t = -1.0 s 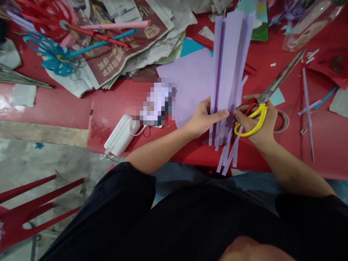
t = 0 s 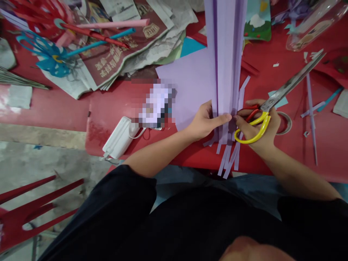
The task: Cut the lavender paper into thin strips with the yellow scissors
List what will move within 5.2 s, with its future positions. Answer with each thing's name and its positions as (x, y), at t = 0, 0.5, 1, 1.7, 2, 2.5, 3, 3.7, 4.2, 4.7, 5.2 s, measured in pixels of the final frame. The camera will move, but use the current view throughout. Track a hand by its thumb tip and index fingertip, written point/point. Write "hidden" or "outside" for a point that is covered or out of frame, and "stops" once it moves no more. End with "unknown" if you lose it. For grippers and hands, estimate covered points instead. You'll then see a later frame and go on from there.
pleated lavender paper: (226, 69) (217, 66) (213, 65) (208, 62) (242, 61) (271, 42) (278, 21) outside (297, 10) (293, 17) (297, 13)
yellow-handled scissors: (265, 108) (261, 110) (257, 111) (258, 109) (268, 108) (290, 93) (289, 93) (291, 83) (290, 85) (291, 85) (293, 87)
left hand: (234, 122)/(228, 109) (229, 113)/(225, 106) (225, 109)/(220, 106) (223, 109)/(219, 106) (238, 138)/(233, 115) (152, 120)/(147, 98) (144, 115)/(132, 94) (149, 123)/(146, 103) (145, 121)/(141, 112) (149, 118)/(146, 112) (155, 120)/(149, 108)
right hand: (232, 118)/(246, 106) (231, 119)/(243, 108) (230, 123)/(238, 110) (231, 122)/(239, 108) (238, 113)/(250, 103) (255, 95)/(274, 85) (256, 95)/(273, 85) (263, 81)/(276, 75) (265, 83)/(277, 73) (264, 84)/(280, 74) (267, 87)/(280, 74)

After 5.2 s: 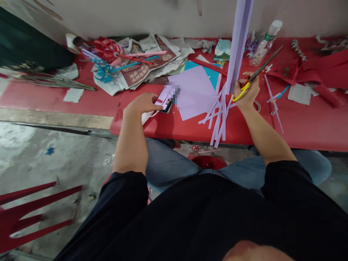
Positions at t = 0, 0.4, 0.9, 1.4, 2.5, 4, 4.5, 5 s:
pleated lavender paper: (238, 44) (232, 46) (182, 77) (169, 67) (196, 104) (199, 106) stops
yellow-handled scissors: (251, 80) (250, 77) (217, 96) (222, 90) (234, 147) (230, 149) (228, 149) (227, 147)
left hand: (163, 109)/(160, 102) (165, 91)/(161, 85) (203, 103)/(196, 95) (198, 101)/(193, 96) (210, 115)/(200, 107) (211, 120)/(204, 113) stops
right hand: (235, 81)/(242, 74) (232, 79)/(242, 74) (204, 108)/(210, 95) (205, 95)/(213, 88) (233, 164)/(228, 148) (224, 157)/(225, 152) (222, 158)/(225, 153) (220, 164)/(224, 152)

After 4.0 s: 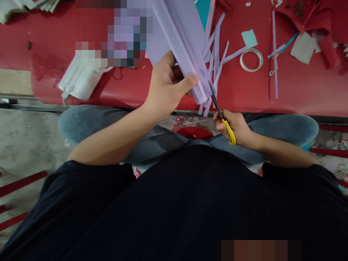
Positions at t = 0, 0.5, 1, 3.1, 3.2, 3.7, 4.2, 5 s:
pleated lavender paper: (183, 44) (182, 43) (182, 45) (189, 53) (197, 55) (196, 59) (195, 59) (202, 62)
left hand: (202, 73)/(191, 61) (201, 75)/(190, 63) (201, 77)/(190, 67) (206, 97)/(202, 80) (206, 95)/(203, 79) (212, 102)/(208, 85) (212, 102)/(208, 86) (213, 109)/(211, 91)
right hand: (216, 128)/(215, 122) (214, 128)/(216, 123) (211, 136)/(214, 122) (216, 132)/(216, 122) (216, 136)/(215, 121) (220, 137)/(214, 120) (218, 134)/(214, 122) (214, 132)/(219, 124)

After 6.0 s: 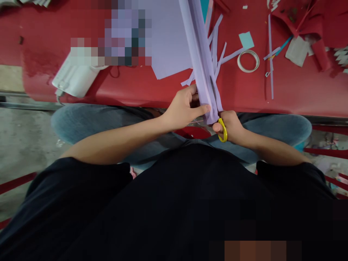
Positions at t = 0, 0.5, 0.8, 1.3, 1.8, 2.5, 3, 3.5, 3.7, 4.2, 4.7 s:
pleated lavender paper: (200, 60) (202, 61) (201, 60) (193, 59) (196, 67) (193, 67) (195, 67) (197, 73) (197, 74) (195, 74) (200, 80)
left hand: (212, 110)/(210, 95) (212, 107)/(210, 93) (212, 105)/(202, 93) (206, 87)/(203, 87) (212, 98)/(207, 99) (214, 99)/(207, 100) (213, 100)/(206, 101) (212, 105)/(209, 106) (213, 106)/(211, 107) (213, 106)/(210, 107) (216, 110)/(212, 110)
right hand: (210, 128)/(221, 124) (208, 130)/(218, 123) (200, 132)/(210, 124) (203, 130)/(211, 126) (207, 132)/(207, 120) (209, 131)/(207, 124) (202, 131)/(206, 124) (205, 130)/(205, 121) (205, 129)/(203, 119) (208, 129)/(206, 122) (203, 126)/(205, 118)

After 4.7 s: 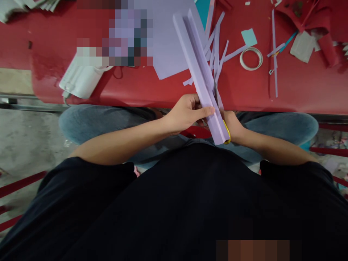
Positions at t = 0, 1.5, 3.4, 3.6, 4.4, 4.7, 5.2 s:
pleated lavender paper: (202, 78) (200, 83) (202, 89) stops
yellow-handled scissors: (221, 115) (218, 117) hidden (218, 106) (218, 112) stops
left hand: (218, 109)/(214, 109) (208, 86)/(204, 90) (211, 94)/(206, 96) stops

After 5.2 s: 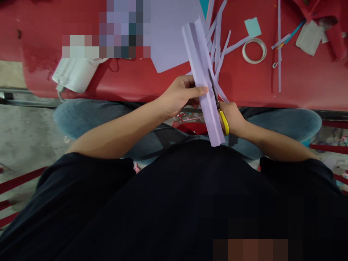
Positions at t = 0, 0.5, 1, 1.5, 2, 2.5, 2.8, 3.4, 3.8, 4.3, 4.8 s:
pleated lavender paper: (204, 83) (212, 41) outside outside outside outside outside outside outside outside outside
yellow-handled scissors: (219, 107) (223, 72) (227, 21) (223, 41) (219, 50) (219, 45) (221, 44) (218, 50) (218, 50) (220, 45) (223, 38)
left hand: (210, 87)/(206, 89) (223, 36)/(214, 45) outside outside outside outside outside outside outside outside outside
right hand: (209, 110)/(212, 112) (214, 84)/(213, 82) (214, 17)/(217, 39) (215, 40)/(216, 50) (214, 48)/(212, 57) (212, 52)/(212, 51) (209, 54)/(214, 51) (215, 57)/(213, 57) (215, 52)/(212, 57) (215, 43)/(214, 55) (215, 47)/(214, 46)

